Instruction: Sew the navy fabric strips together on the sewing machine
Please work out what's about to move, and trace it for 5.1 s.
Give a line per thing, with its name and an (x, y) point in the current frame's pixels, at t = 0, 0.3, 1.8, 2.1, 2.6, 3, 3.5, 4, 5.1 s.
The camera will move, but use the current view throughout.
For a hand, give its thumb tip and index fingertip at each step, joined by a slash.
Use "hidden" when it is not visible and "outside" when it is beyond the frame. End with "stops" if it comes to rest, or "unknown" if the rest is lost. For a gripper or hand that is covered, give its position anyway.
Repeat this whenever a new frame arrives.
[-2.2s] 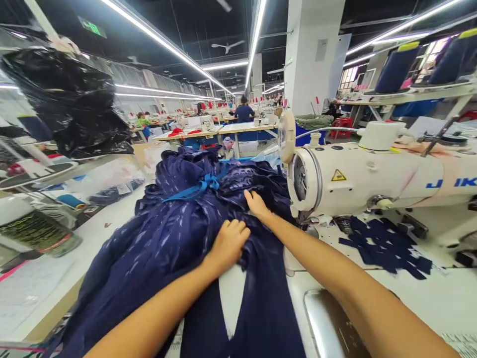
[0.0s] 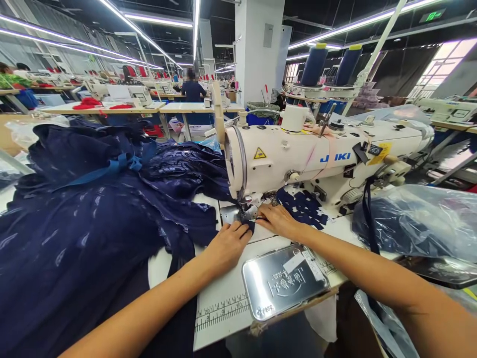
navy fabric strip: (247, 223) (247, 223) (246, 220) (247, 220) (247, 216) (243, 214) (239, 213) (241, 215) (237, 210)
left hand: (239, 242)/(250, 235) (238, 244)/(250, 235) (244, 235)/(248, 234) (244, 233)/(247, 233) (246, 228)/(248, 227) (240, 229)/(248, 226) (236, 227)/(247, 221) (233, 230)/(248, 224) (231, 226)/(243, 219)
right hand: (255, 220)/(258, 217) (258, 219)/(261, 220) (258, 218)/(246, 216) (259, 217)/(246, 216) (260, 215)/(245, 212) (256, 217)/(247, 215) (250, 220)/(248, 222) (254, 224)/(248, 225) (251, 224)/(245, 222)

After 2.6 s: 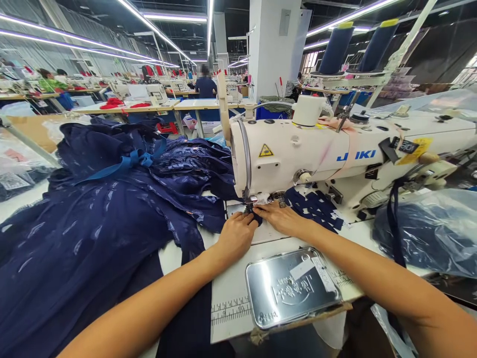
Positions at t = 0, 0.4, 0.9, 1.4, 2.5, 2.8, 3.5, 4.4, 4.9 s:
navy fabric strip: (254, 215) (251, 213) (246, 211) (247, 213) (244, 209) (245, 207) stops
left hand: (251, 228)/(254, 227) (245, 229)/(254, 226) (242, 226)/(253, 221) (238, 229)/(254, 223) (237, 225)/(249, 219) (233, 220)/(247, 214) (232, 216)/(241, 207) (232, 210)/(243, 203) (235, 207)/(242, 204)
right hand: (267, 215)/(252, 211) (263, 217)/(254, 214) (257, 220)/(254, 222) (261, 224)/(254, 225) (257, 224)/(252, 221) (260, 223)/(251, 216) (259, 206)/(256, 209) (258, 210)/(257, 212) (258, 209)/(254, 209)

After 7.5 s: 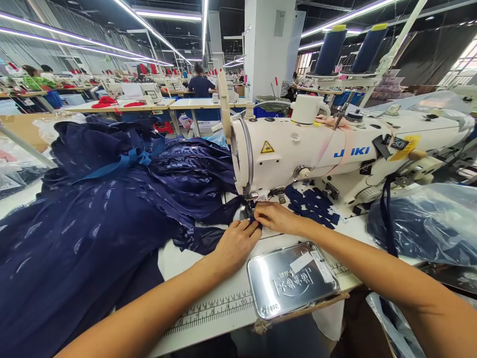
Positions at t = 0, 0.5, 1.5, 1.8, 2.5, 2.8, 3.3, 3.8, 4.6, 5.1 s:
navy fabric strip: (252, 221) (251, 220) (251, 210) (249, 209) (244, 208) (243, 206) (244, 208) (244, 205) (240, 203) (240, 204)
left hand: (253, 239)/(257, 234) (249, 233)/(251, 235) (251, 224)/(254, 225) (251, 224)/(258, 219) (243, 226)/(252, 220) (238, 229)/(252, 221) (235, 224)/(249, 221) (235, 220)/(248, 217) (235, 211)/(239, 212) (228, 209)/(242, 202)
right hand: (258, 218)/(258, 222) (262, 219)/(253, 217) (264, 211)/(252, 210) (264, 210)/(252, 208) (261, 219)/(253, 222) (262, 220)/(253, 220) (261, 221)/(254, 220) (259, 220)/(253, 217) (254, 199)/(254, 203) (259, 204)/(260, 208)

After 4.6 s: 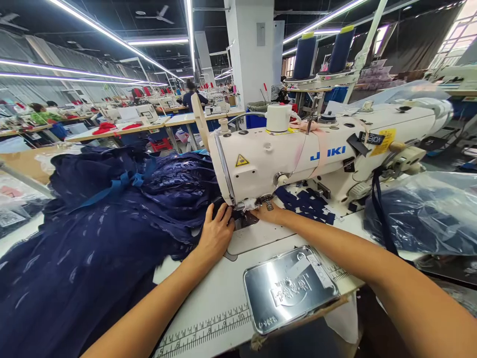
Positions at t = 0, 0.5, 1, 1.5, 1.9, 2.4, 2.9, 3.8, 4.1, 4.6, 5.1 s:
navy fabric strip: (236, 213) (235, 213) (237, 214) (236, 213) (236, 211) hidden hidden (236, 218) (229, 220) (230, 221) (228, 226)
bunch of small navy fabric tabs: (307, 205) (307, 205) (307, 205) (307, 205) (307, 205) (307, 205) (298, 199) (293, 206) (295, 209) (304, 214) (304, 214)
left hand: (229, 223)/(233, 222) (222, 221)/(236, 212) (224, 218)/(237, 211) (225, 217)/(236, 211) (226, 214)/(235, 211) (216, 203)/(220, 204) unknown
right hand: (249, 207)/(249, 212) (253, 213)/(255, 216) (252, 214)/(252, 218) (254, 214)/(247, 215) (255, 216)/(250, 217) (260, 204)/(261, 209) (293, 210)/(292, 215) (293, 209)/(292, 211) (294, 208)/(294, 212) (241, 221)/(243, 225) (243, 225)/(245, 230)

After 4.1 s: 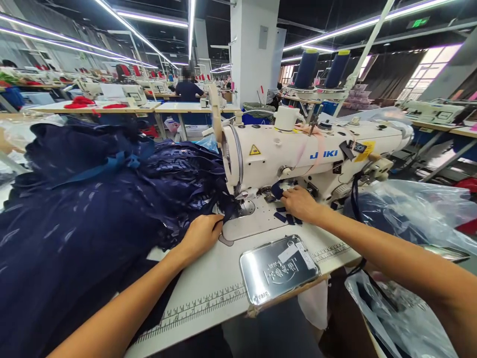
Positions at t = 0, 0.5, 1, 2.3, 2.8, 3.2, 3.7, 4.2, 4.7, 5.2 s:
navy fabric strip: (227, 209) (227, 210) (226, 215) (217, 217) (215, 216) (214, 215) (213, 216) (222, 217) (227, 222) (229, 223)
bunch of small navy fabric tabs: (287, 204) (297, 207) stops
small gray label: hidden hidden (235, 213) (248, 217) (248, 219) (248, 219) (248, 219) (244, 213) (239, 213) (240, 215)
left hand: (219, 223)/(223, 225) (217, 224)/(223, 225) (214, 224)/(223, 224) (216, 222)/(220, 218) (215, 219)/(219, 214) (213, 219)/(218, 212) (213, 216)/(219, 212) (214, 225)/(229, 222) (215, 224)/(230, 216) (217, 223)/(229, 217)
right hand: (286, 203)/(286, 206) (238, 210)/(239, 215) (239, 215)/(241, 220) (252, 224)/(261, 229) (252, 224)/(262, 229) (252, 225)/(262, 229) (251, 225)/(262, 231) (244, 221)/(249, 227) (239, 221)/(235, 227) (241, 222)/(240, 230)

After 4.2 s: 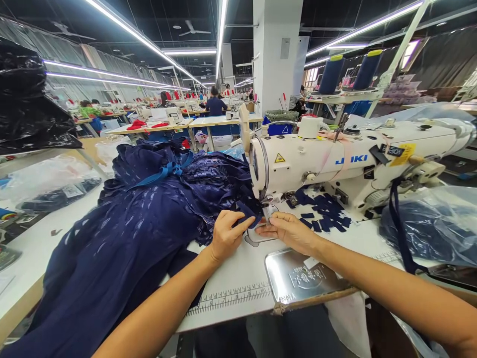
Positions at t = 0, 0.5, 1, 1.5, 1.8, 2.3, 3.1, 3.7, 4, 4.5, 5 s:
navy fabric strip: (249, 216) (254, 221) (255, 222) (258, 216) (253, 218) (255, 220) (256, 224) (257, 224) (258, 226) (261, 230) (263, 236)
small gray label: (269, 213) (265, 212) (266, 215) (272, 210) (263, 215) (261, 214) (261, 219) (261, 219) (260, 219) (263, 224) (266, 228)
left hand: (242, 222)/(255, 220) (243, 222)/(256, 215) (245, 222)/(255, 216) (262, 228)/(257, 227) (254, 220)/(256, 225) (255, 218)/(257, 223) (257, 219)/(259, 226) (258, 219)/(259, 226) (259, 220)/(258, 228) (260, 224)/(260, 232) (263, 229)/(263, 237)
right hand: (270, 219)/(274, 226) (265, 220)/(261, 226) (267, 221)/(265, 229) (272, 215)/(269, 221) (265, 220)/(265, 230) (265, 219)/(260, 222) (265, 222)/(255, 213) (265, 222)/(255, 214) (263, 222)/(254, 216) (265, 225)/(255, 222) (270, 230)/(256, 228)

